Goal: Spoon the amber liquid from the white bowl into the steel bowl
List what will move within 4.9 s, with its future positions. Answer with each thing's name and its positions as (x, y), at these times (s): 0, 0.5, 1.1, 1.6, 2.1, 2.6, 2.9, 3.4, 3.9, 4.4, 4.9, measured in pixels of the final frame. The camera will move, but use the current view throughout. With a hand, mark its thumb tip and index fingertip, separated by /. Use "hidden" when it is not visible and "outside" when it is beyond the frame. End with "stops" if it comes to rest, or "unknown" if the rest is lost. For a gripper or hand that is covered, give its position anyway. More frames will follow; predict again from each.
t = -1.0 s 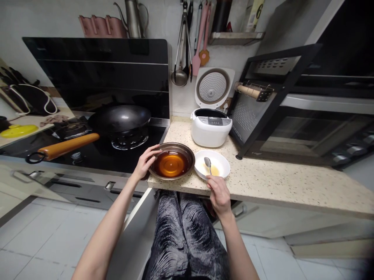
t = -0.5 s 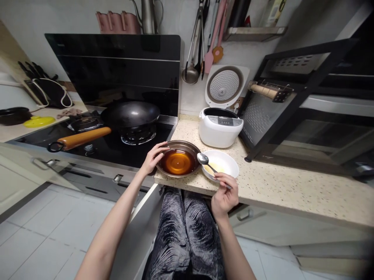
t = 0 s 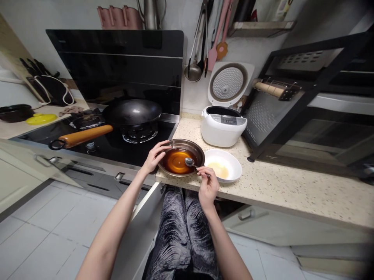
metal spoon: (194, 165) (193, 166) (192, 165) (198, 164) (215, 162) (223, 167) (222, 167) (220, 166) (196, 165) (193, 167) (190, 165)
right hand: (204, 172)/(199, 174) (202, 170)/(197, 171) (207, 173)/(200, 176) (213, 174)/(207, 176) (235, 176)/(229, 177) (231, 180)/(226, 179) (225, 182)/(220, 178) (224, 183)/(219, 179) (208, 174)/(202, 175) (202, 171)/(197, 172) (205, 174)/(199, 176)

